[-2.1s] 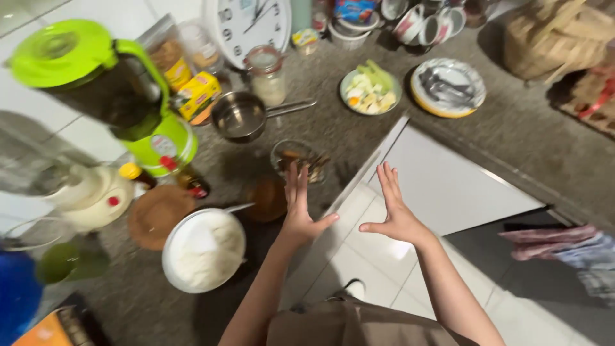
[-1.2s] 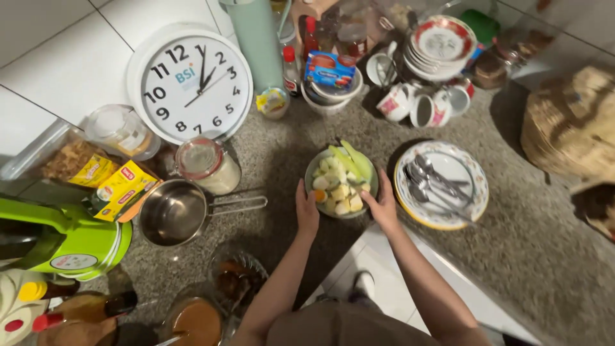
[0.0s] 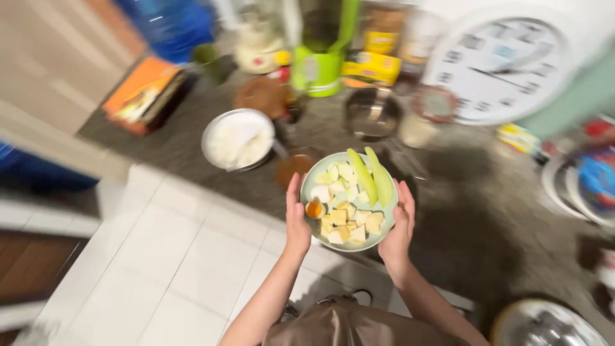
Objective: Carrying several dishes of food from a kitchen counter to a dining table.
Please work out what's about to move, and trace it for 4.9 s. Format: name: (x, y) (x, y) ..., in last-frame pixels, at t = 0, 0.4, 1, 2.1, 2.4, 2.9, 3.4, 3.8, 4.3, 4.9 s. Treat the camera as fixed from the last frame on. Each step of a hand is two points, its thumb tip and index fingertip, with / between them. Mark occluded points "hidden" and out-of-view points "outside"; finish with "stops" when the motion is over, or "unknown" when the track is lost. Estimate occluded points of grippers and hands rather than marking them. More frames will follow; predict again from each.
green plate of cucumber, egg and tofu: (349, 201) (142, 237) outside outside (143, 107) (245, 50) outside outside outside outside
left hand: (300, 204)/(296, 175) (66, 266)/(84, 228) outside outside (115, 94)/(128, 83) (229, 45)/(235, 38) outside outside outside outside
right hand: (397, 208)/(401, 182) (212, 218)/(219, 188) outside outside (169, 116)/(188, 108) (260, 56)/(268, 50) (288, 1)/outside outside outside outside

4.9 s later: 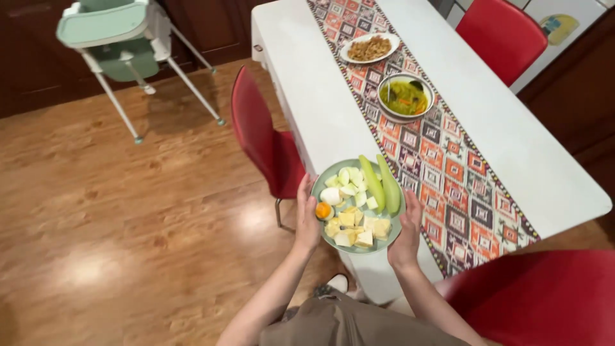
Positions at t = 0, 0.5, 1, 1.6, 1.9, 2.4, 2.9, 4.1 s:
green plate of cucumber, egg and tofu: (357, 206) (350, 124) (342, 92) (350, 91) (352, 88) (353, 82) (353, 82) hidden
left hand: (313, 196)/(308, 174) (313, 103)/(317, 97) (315, 70)/(322, 69) (323, 67)/(329, 67) (323, 70)/(328, 69) (325, 57)/(327, 51) (361, 69)/(375, 60) outside
right hand: (405, 215)/(409, 190) (380, 131)/(395, 119) (359, 94)/(373, 89) (356, 111)/(371, 107) (385, 113)/(402, 120) (380, 114)/(391, 127) (401, 124)/(428, 122) outside

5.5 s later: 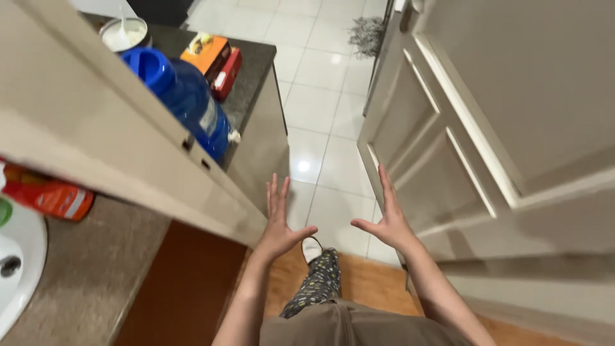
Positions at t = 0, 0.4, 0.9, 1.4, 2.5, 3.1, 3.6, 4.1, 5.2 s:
left hand: (318, 229)/(287, 175) (315, 118)/(292, 68) (301, 39)/(270, 4) outside outside outside outside (97, 4)/(101, 27) (93, 10)/(89, 28)
right hand: (352, 222)/(383, 167) (324, 112)/(349, 63) (319, 39)/outside outside outside outside outside outside/(50, 17) (43, 19)/(49, 36)

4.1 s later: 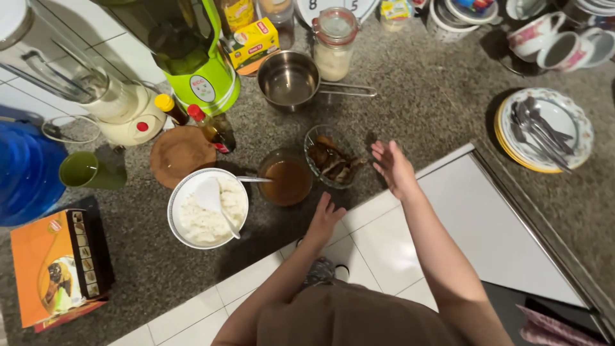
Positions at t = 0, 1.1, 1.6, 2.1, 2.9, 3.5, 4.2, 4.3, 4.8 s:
oval glass dish of fried chicken and fish: (333, 156) (347, 162) (368, 198) outside outside outside outside outside outside
left hand: (343, 209)/(326, 192) (320, 194)/(318, 174) (343, 261)/(333, 214) outside outside outside outside outside outside
right hand: (393, 141)/(377, 141) (362, 130)/(349, 125) (379, 152)/(360, 152) (288, 302)/(242, 313) outside outside outside outside outside

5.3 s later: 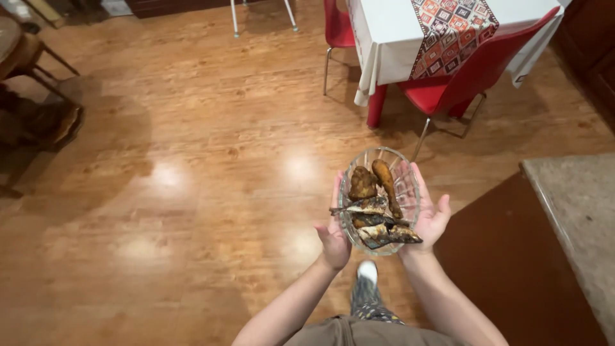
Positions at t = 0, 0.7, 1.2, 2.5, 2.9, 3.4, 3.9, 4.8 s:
oval glass dish of fried chicken and fish: (379, 201) (353, 33) outside outside outside outside outside outside
left hand: (312, 223)/(338, 174) (310, 25)/(326, 16) outside outside outside outside outside outside
right hand: (448, 192)/(411, 164) (392, 12)/(373, 11) outside outside outside outside outside outside

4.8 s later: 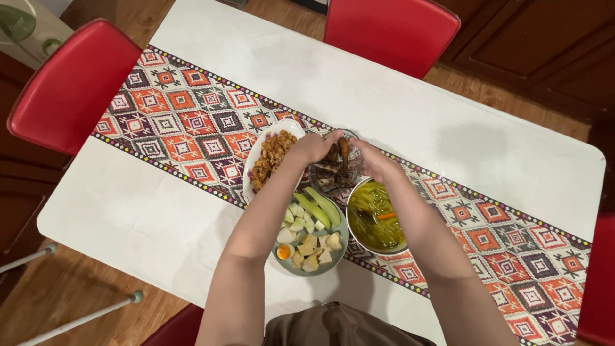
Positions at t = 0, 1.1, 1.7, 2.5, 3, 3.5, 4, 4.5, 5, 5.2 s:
left hand: (341, 128)/(318, 151) (247, 241)/(243, 224) outside outside outside outside outside outside outside outside
right hand: (350, 138)/(356, 142) (430, 263)/(440, 243) outside outside outside outside outside outside outside outside

